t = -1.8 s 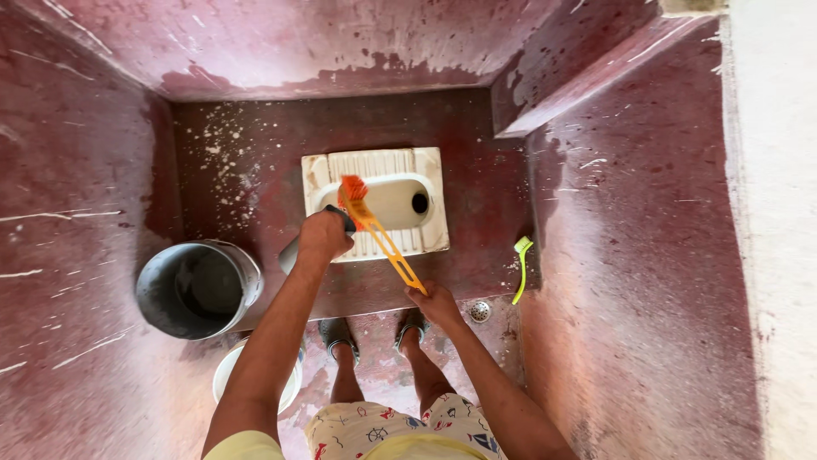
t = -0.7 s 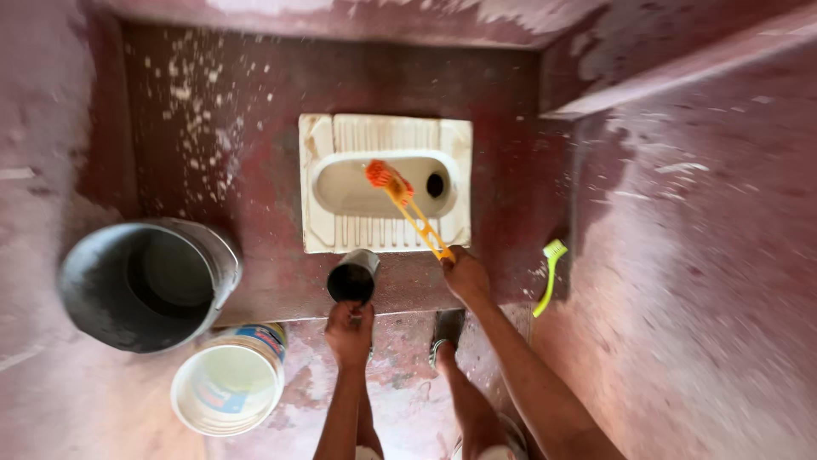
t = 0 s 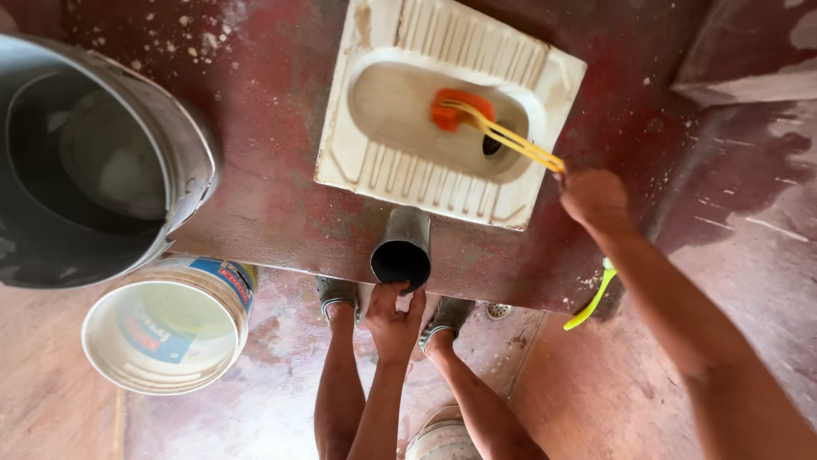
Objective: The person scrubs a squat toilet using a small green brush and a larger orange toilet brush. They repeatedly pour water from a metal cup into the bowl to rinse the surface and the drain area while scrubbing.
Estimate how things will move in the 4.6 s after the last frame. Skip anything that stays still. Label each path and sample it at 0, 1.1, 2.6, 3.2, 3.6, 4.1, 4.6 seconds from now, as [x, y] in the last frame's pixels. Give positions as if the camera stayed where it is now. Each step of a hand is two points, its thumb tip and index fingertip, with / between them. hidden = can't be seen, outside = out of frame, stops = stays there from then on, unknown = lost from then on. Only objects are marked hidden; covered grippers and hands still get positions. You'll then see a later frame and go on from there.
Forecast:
orange toilet brush: [500, 133] [509, 177] [460, 159] [469, 151] [464, 144] [412, 139] [450, 225]
grey metal cup: [403, 250] [418, 245] [412, 236] [400, 230] [393, 229] [374, 227] [387, 286]
left hand: [418, 288]/[406, 286] [429, 280]/[417, 278] [426, 270]/[414, 267] [415, 265]/[403, 264] [410, 263]/[399, 264] [394, 257]/[383, 262] [391, 302]/[370, 296]
right hand: [559, 176]/[575, 185] [531, 216]/[535, 208] [496, 223]/[496, 205] [475, 228]/[482, 211] [443, 218]/[453, 204] [432, 226]/[438, 206] [481, 311]/[465, 310]

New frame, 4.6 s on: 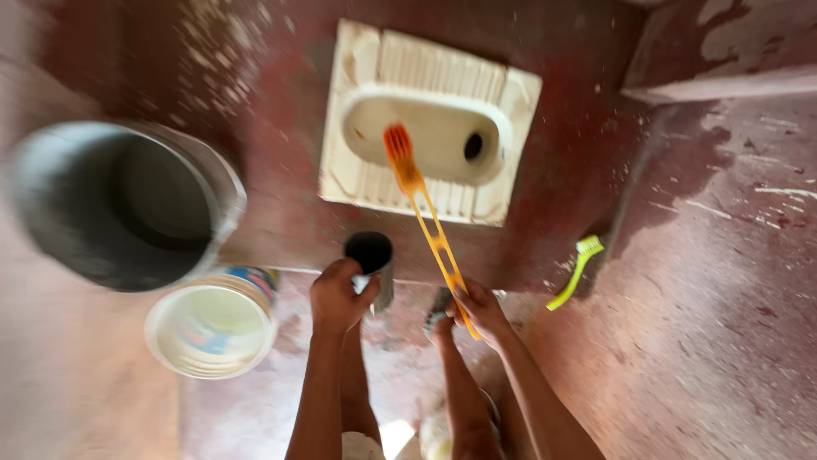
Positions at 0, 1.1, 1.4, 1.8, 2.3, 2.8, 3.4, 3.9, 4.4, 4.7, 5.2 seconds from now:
orange toilet brush: [428, 220] [556, 220] [551, 232] [547, 258] [602, 316] outside outside outside outside stops
grey metal cup: [371, 266] [379, 221] [377, 238] [352, 253] [327, 264] [357, 336] [508, 280] [523, 255] [579, 253] [670, 263] [532, 246]
left hand: [375, 277]/[360, 274] [412, 192]/[382, 176] [419, 198]/[384, 183] [385, 213]/[345, 209] [349, 315]/[331, 303] [366, 391]/[346, 374] [508, 323]/[494, 311] [527, 290]/[514, 284] [580, 295]/[567, 284] [663, 311]/[648, 298] [531, 286]/[523, 276]
right hand: [455, 284]/[446, 285] [499, 305]/[510, 276] [512, 308]/[512, 274] [507, 322]/[505, 285] [507, 332]/[504, 318] [576, 391]/[562, 386] [738, 236]/[721, 230] [798, 133]/[772, 138] [770, 184]/[744, 175] [635, 326]/[628, 306] [618, 169]/[626, 154]

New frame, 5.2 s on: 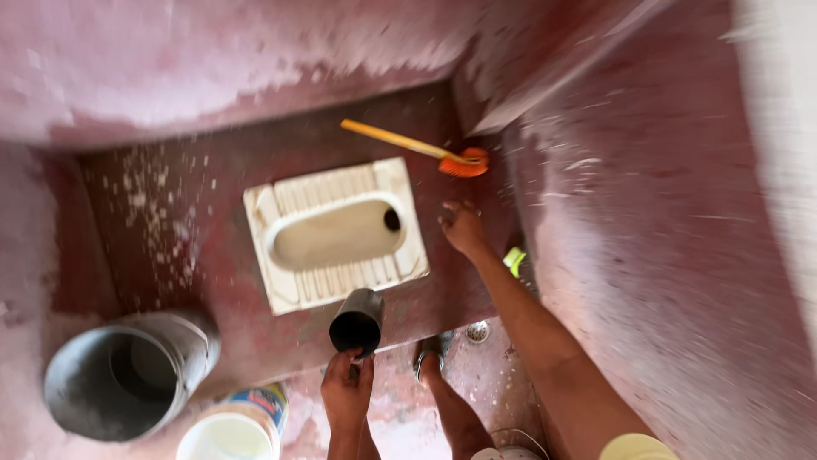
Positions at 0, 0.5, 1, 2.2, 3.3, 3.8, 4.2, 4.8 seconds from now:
orange toilet brush: [417, 146] [417, 154] [462, 150] [484, 153] [507, 201] stops
grey metal cup: [357, 323] [355, 291] [371, 283] [385, 281] [254, 382] outside [223, 401] outside
left hand: [368, 357]/[358, 352] [366, 319]/[358, 316] [379, 310]/[372, 306] [392, 307]/[385, 304] [252, 431]/[220, 401] outside outside outside
right hand: [442, 218]/[446, 202] [426, 170]/[422, 163] [471, 160]/[467, 144] [518, 141]/[524, 143] [279, 418]/[286, 397] outside [308, 408]/[278, 417] outside

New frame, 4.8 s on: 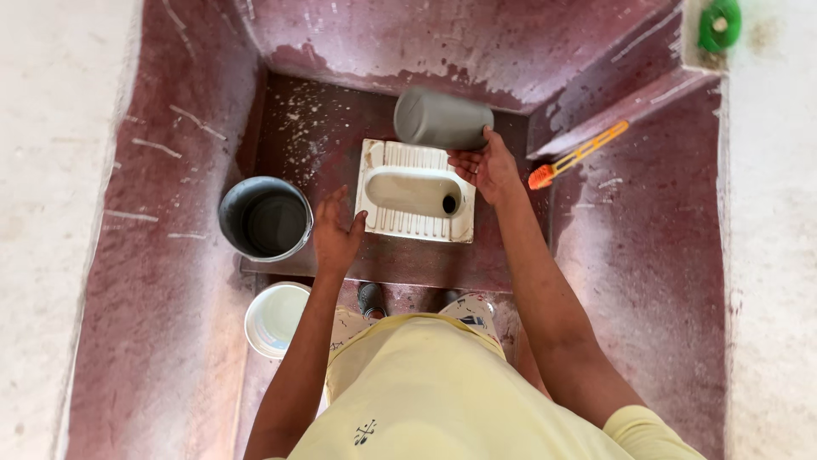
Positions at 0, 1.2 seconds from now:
grey metal cup: [443, 119] [261, 207]
left hand: [363, 215]/[344, 189] [248, 260]/[227, 255]
right hand: [487, 129]/[461, 142] [280, 220]/[284, 215]

